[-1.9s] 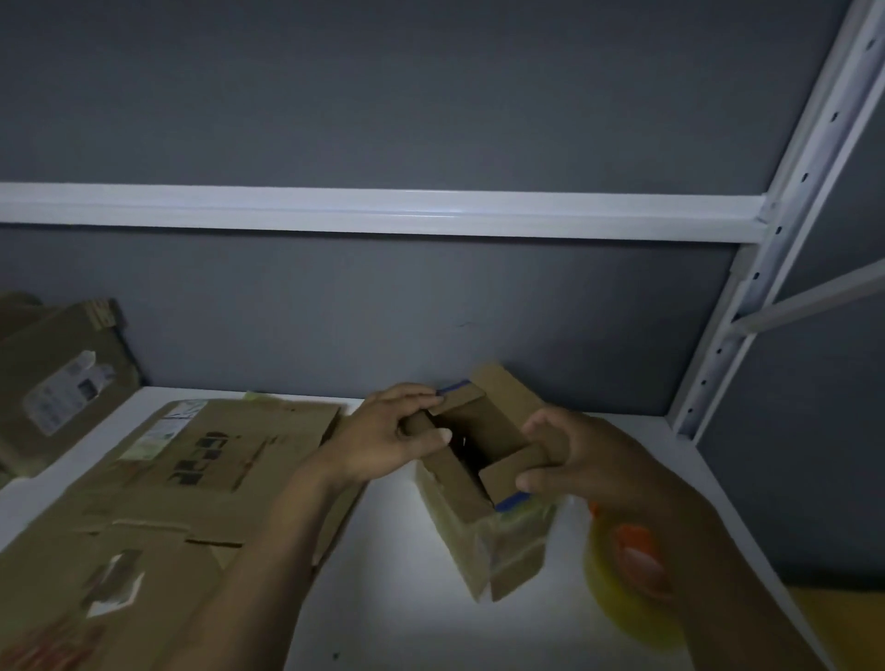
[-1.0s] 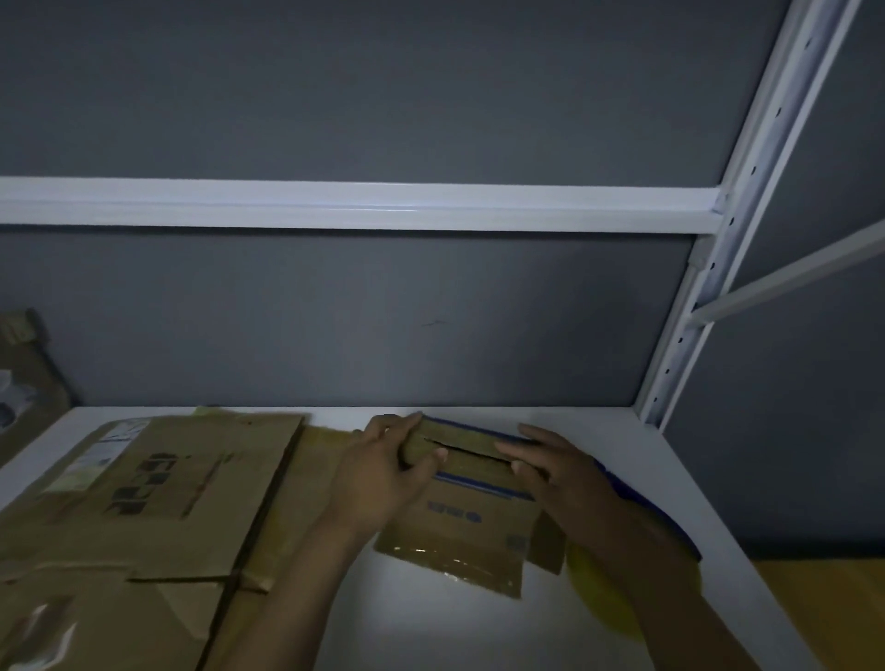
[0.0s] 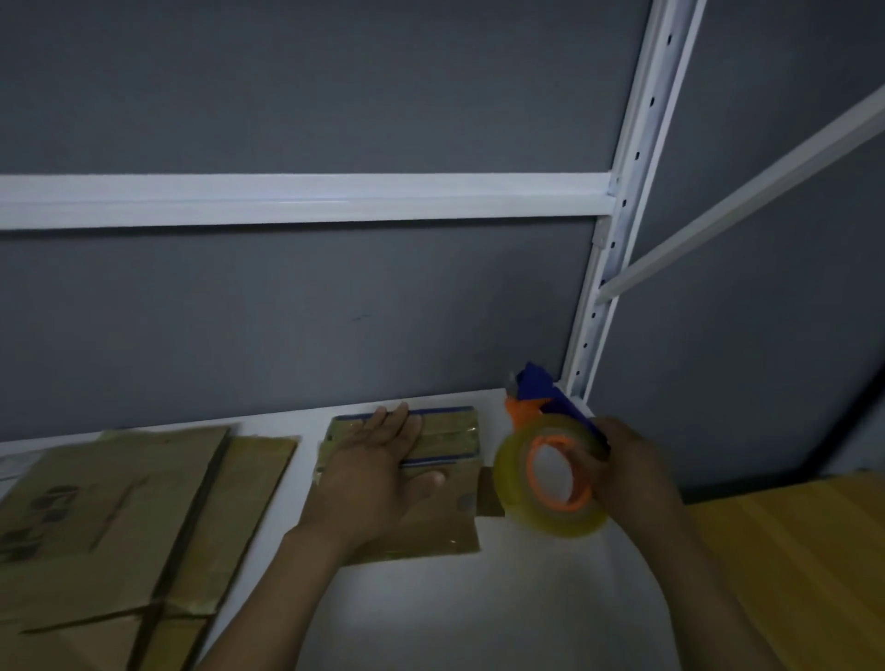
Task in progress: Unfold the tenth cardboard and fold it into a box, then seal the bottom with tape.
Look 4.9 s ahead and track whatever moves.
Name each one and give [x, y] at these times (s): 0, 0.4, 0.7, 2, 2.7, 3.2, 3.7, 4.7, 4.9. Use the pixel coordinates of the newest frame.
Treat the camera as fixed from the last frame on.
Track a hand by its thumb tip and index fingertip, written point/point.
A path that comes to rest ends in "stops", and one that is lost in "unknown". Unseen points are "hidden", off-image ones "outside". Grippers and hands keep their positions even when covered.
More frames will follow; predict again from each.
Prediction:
small cardboard box with blue stripes: [411, 481] [405, 482] [396, 463] [396, 463] [396, 463] [396, 463] [396, 463] [411, 465] [414, 462]
blue and orange tape dispenser with tape roll: [550, 463] [455, 364] [436, 368] [436, 365] [479, 368] [496, 393] [478, 392] [482, 394] [496, 396]
left hand: [452, 481]/[417, 403] [416, 431]/[427, 417] [361, 318]/[394, 354] [317, 379]/[313, 380] [351, 410]/[328, 389] [342, 388]/[343, 393] [325, 407]/[327, 426] [401, 478]/[370, 381] [403, 476]/[378, 368]
right hand: [563, 442]/[576, 438] [482, 365]/[492, 329] [461, 374]/[474, 323] [470, 365]/[443, 301] [502, 364]/[464, 314] [508, 385]/[458, 353] [465, 398]/[450, 372] [447, 397]/[432, 371] [453, 399]/[442, 378]

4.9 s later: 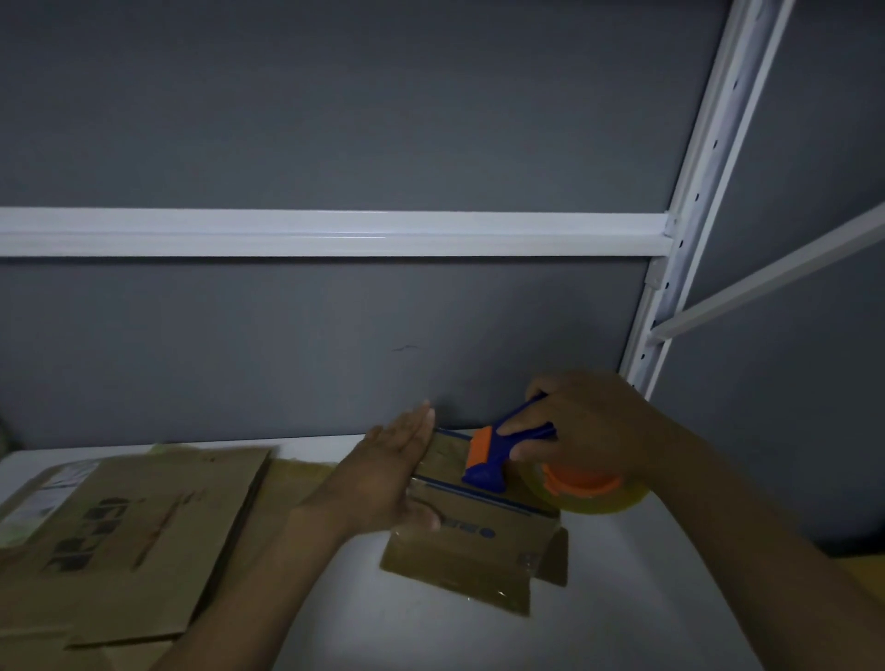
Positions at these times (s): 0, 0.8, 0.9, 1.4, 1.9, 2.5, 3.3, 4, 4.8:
small cardboard box with blue stripes: [470, 517] [435, 515] [423, 515] [421, 509] [420, 505] [423, 500] [426, 509] [427, 528] [417, 527]
blue and orange tape dispenser with tape roll: [561, 455] [572, 464] [564, 474] [564, 497] [576, 536] [613, 561] [600, 563] [607, 555] [606, 550]
left hand: [444, 518]/[424, 403] [410, 509]/[420, 426] [402, 513]/[405, 437] [467, 507]/[440, 457] [468, 540]/[479, 449] [473, 526]/[475, 444] [495, 522]/[476, 447] [472, 536]/[475, 436] [471, 538]/[475, 435]
right hand: [502, 444]/[489, 419] [530, 454]/[509, 419] [523, 464]/[504, 428] [528, 477]/[511, 439] [543, 528]/[529, 478] [573, 554]/[564, 501] [552, 513]/[563, 485] [575, 477]/[568, 460] [480, 501]/[489, 487]

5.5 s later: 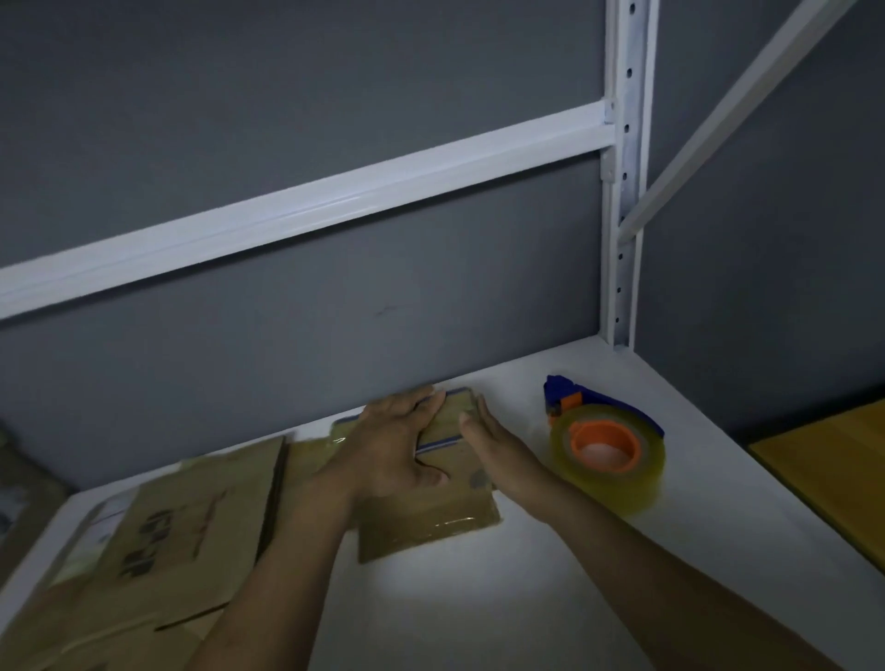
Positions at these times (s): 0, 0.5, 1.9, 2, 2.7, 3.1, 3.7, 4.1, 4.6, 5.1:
small cardboard box with blue stripes: [415, 468] [426, 453] [448, 414] [448, 414] [448, 414] [448, 414] [425, 415] [427, 413] [433, 417] [430, 422]
blue and orange tape dispenser with tape roll: [604, 445] [604, 445] [512, 388] [511, 385] [567, 405] [557, 436] [518, 447] [516, 452] [539, 464] [564, 468]
left hand: [452, 478]/[439, 383] [426, 472]/[394, 402] [413, 325]/[466, 349] [429, 327]/[463, 355] [393, 396]/[395, 412] [419, 406]/[423, 441] [436, 467]/[382, 411] [454, 474]/[421, 395] [448, 476]/[426, 401] [461, 470]/[429, 397]
right hand: [460, 411]/[468, 393] [453, 407]/[447, 382] [511, 393]/[501, 304] [506, 395]/[497, 303] [552, 415]/[525, 352] [540, 441]/[508, 382] [497, 448]/[471, 383] [492, 453]/[468, 386] [509, 467]/[484, 409] [532, 447]/[520, 410]

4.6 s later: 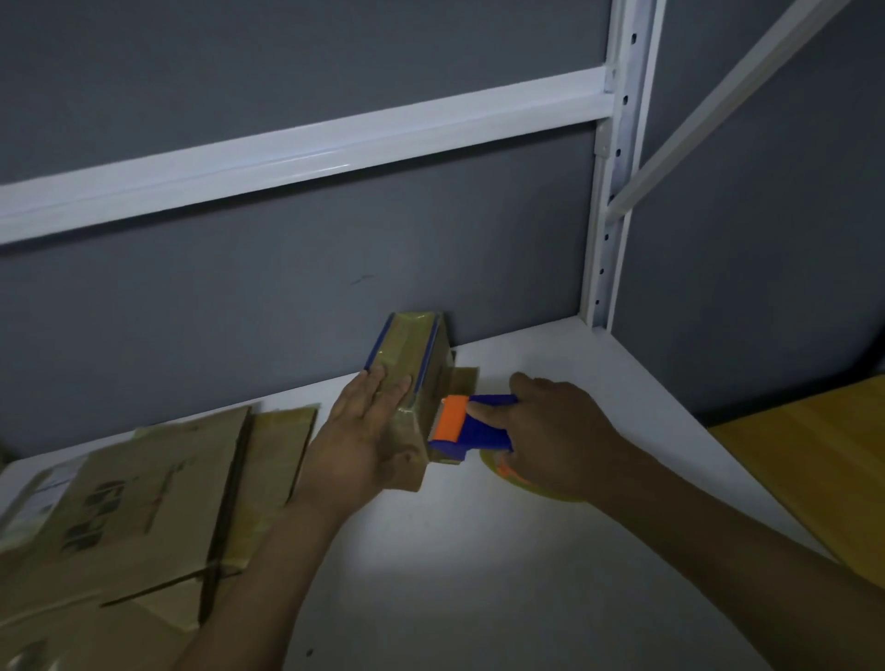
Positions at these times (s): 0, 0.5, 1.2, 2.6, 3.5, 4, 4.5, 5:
small cardboard box with blue stripes: [408, 392] [404, 396] [404, 395] [392, 394] [402, 405] [384, 396] [417, 388] [425, 383]
blue and orange tape dispenser with tape roll: [514, 443] [540, 447] [555, 447] [555, 447] [555, 447] [555, 447] [555, 447] [550, 439]
left hand: [420, 452]/[400, 375] [434, 446]/[404, 371] [397, 373]/[395, 352] [400, 414]/[377, 394] [386, 354]/[375, 324] [338, 382]/[315, 359] [428, 445]/[411, 380] [452, 418]/[405, 355]
right hand: [484, 444]/[461, 385] [508, 426]/[498, 387] [421, 389]/[421, 394] [398, 398]/[416, 391] [446, 410]/[427, 389] [427, 400]/[430, 382] [483, 380]/[469, 328] [545, 415]/[562, 412]

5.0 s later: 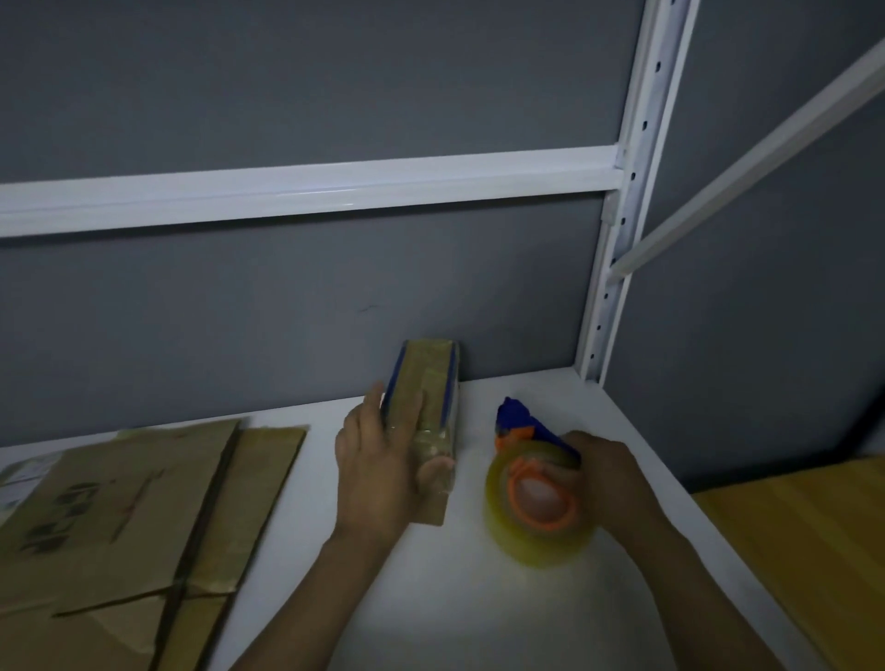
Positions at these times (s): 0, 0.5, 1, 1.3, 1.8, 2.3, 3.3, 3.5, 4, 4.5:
blue and orange tape dispenser with tape roll: [539, 488] [515, 412] [515, 452] [521, 456] [544, 443] [531, 469] [551, 495] [534, 496] [559, 488] [567, 490]
left hand: [443, 456]/[405, 388] [474, 446]/[465, 394] [424, 397]/[429, 410] [393, 415]/[401, 425] [344, 410]/[341, 425] [379, 432]/[379, 474] [428, 510]/[423, 404] [425, 513]/[424, 406] [424, 411]/[415, 393] [414, 414]/[416, 390]
right hand: [535, 463]/[552, 462] [521, 408]/[534, 327] [500, 453]/[489, 369] [509, 458]/[495, 385] [528, 449]/[507, 381] [511, 474]/[487, 407] [525, 490]/[506, 421] [493, 486]/[479, 429] [540, 461]/[532, 428] [448, 417]/[423, 423]

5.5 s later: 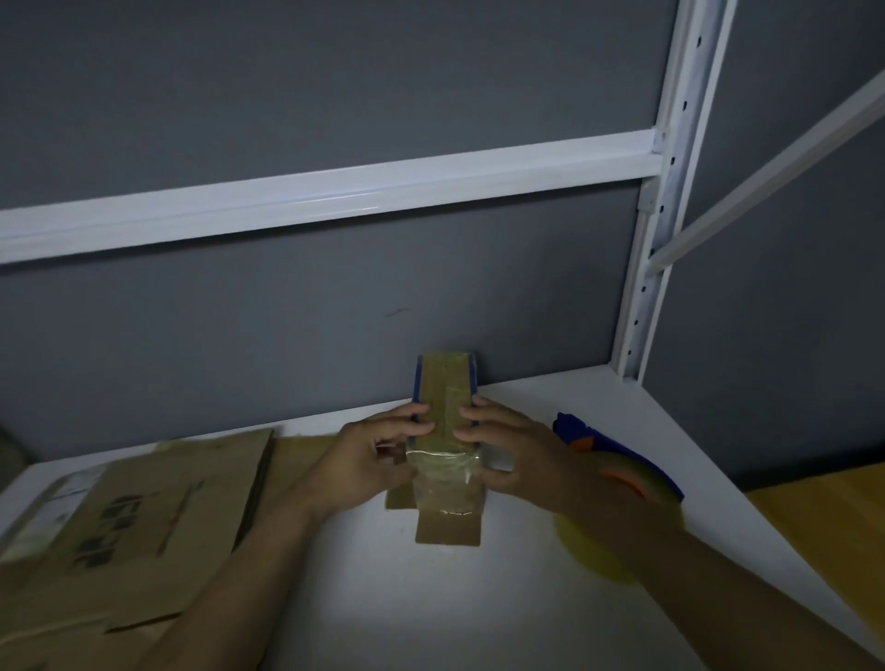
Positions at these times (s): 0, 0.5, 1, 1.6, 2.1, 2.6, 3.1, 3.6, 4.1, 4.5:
small cardboard box with blue stripes: [447, 440] [448, 438] [444, 447] [438, 474] [443, 469] [443, 473] [451, 426] [445, 460] [445, 457] [451, 453]
left hand: [421, 470]/[440, 422] [438, 445]/[437, 422] [434, 466]/[436, 431] [425, 442]/[400, 424] [442, 466]/[395, 409] [435, 461]/[397, 463] [408, 455]/[372, 427] [411, 476]/[316, 407] [426, 482]/[411, 428] [418, 466]/[370, 370]
right hand: [470, 468]/[455, 424] [449, 428]/[457, 427] [470, 459]/[457, 431] [462, 418]/[447, 400] [470, 422]/[503, 376] [492, 419]/[491, 470] [503, 441]/[509, 404] [515, 421]/[521, 434] [509, 401]/[511, 378] [508, 405]/[508, 380]

